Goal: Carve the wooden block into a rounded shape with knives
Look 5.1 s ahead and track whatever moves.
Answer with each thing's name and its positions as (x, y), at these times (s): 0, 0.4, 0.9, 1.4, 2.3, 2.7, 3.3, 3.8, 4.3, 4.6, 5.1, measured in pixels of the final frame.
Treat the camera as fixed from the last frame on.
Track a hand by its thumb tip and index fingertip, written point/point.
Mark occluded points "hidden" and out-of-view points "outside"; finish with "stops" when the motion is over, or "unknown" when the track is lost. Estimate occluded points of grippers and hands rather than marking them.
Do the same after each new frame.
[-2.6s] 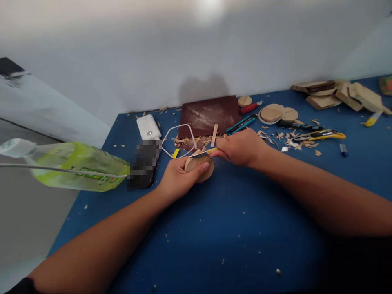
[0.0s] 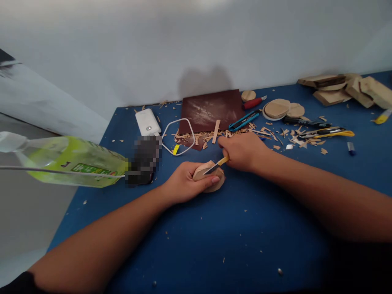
rounded wooden block: (209, 176) (208, 177) (210, 181) (213, 194) (209, 180) (208, 178) (206, 172) (208, 173) (211, 176) (211, 173) (210, 169)
slim yellow-handled carving knife: (223, 161) (227, 164) (224, 168) (227, 137) (223, 167) (228, 147) (231, 151) (224, 135) (222, 124) (226, 137) (227, 161)
left hand: (222, 184)/(222, 182) (219, 180)/(221, 177) (222, 188)/(223, 184) (222, 200)/(227, 195) (220, 186)/(224, 183) (218, 186)/(223, 182) (214, 173)/(220, 168) (214, 175)/(211, 164) (218, 189)/(216, 166) (222, 184)/(216, 168) (216, 182)/(216, 167)
right hand: (226, 149)/(224, 147) (226, 159)/(218, 156) (223, 162)/(219, 159) (234, 140)/(231, 138) (225, 163)/(220, 162) (229, 146)/(224, 145) (223, 146)/(214, 146) (212, 145)/(218, 138) (223, 129)/(217, 126) (230, 149)/(225, 130) (239, 181)/(226, 158)

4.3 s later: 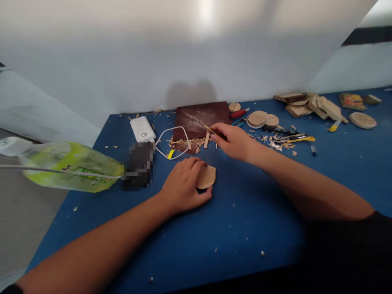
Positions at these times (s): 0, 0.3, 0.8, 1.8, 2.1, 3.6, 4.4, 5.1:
slim yellow-handled carving knife: (213, 131) (216, 141) (218, 163) (217, 167) (216, 165) (215, 164) (216, 166) (222, 152)
left hand: (211, 188)/(209, 167) (213, 183)/(208, 169) (208, 182)/(208, 168) stops
right hand: (214, 136)/(209, 133) (220, 151)/(215, 136) (228, 180)/(217, 160) (231, 183)/(215, 164) (234, 183)/(216, 163) (233, 186)/(215, 163) (238, 189)/(217, 167) (229, 160)/(222, 156)

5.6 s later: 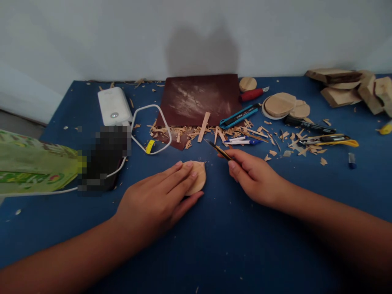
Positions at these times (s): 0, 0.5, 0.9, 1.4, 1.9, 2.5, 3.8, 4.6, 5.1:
slim yellow-handled carving knife: (223, 153) (225, 156) (223, 156) (220, 169) (216, 167) (216, 167) (213, 167) stops
right hand: (229, 165)/(220, 159) (229, 170)/(218, 151) (228, 168)/(216, 158) (226, 177)/(218, 160) (228, 185)/(214, 162) (228, 185)/(213, 163) (230, 188)/(212, 164) stops

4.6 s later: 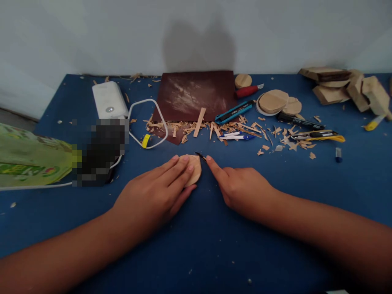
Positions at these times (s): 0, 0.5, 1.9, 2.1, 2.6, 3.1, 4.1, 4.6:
right hand: (225, 182)/(207, 161) (226, 182)/(206, 161) (227, 189)/(210, 162) (229, 190)/(209, 163) (227, 186)/(207, 161) (230, 189)/(208, 164) (223, 183)/(211, 159) (224, 185)/(210, 160)

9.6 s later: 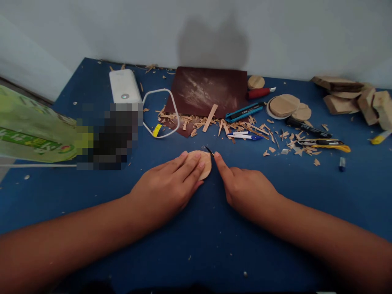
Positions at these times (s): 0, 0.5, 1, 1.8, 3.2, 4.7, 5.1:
slim yellow-handled carving knife: (216, 158) (218, 163) (217, 163) (221, 152) (225, 147) (215, 174) (215, 174)
left hand: (198, 182)/(208, 166) (199, 182)/(207, 166) (198, 183)/(208, 166) (198, 185)/(204, 164) (200, 182)/(198, 149) (202, 180)/(204, 170) (199, 178)/(206, 170)
right hand: (233, 184)/(216, 159) (234, 185)/(216, 160) (234, 186)/(216, 161) (228, 168)/(221, 146) (229, 157)/(225, 148) (218, 181)/(217, 181) (217, 182)/(217, 181)

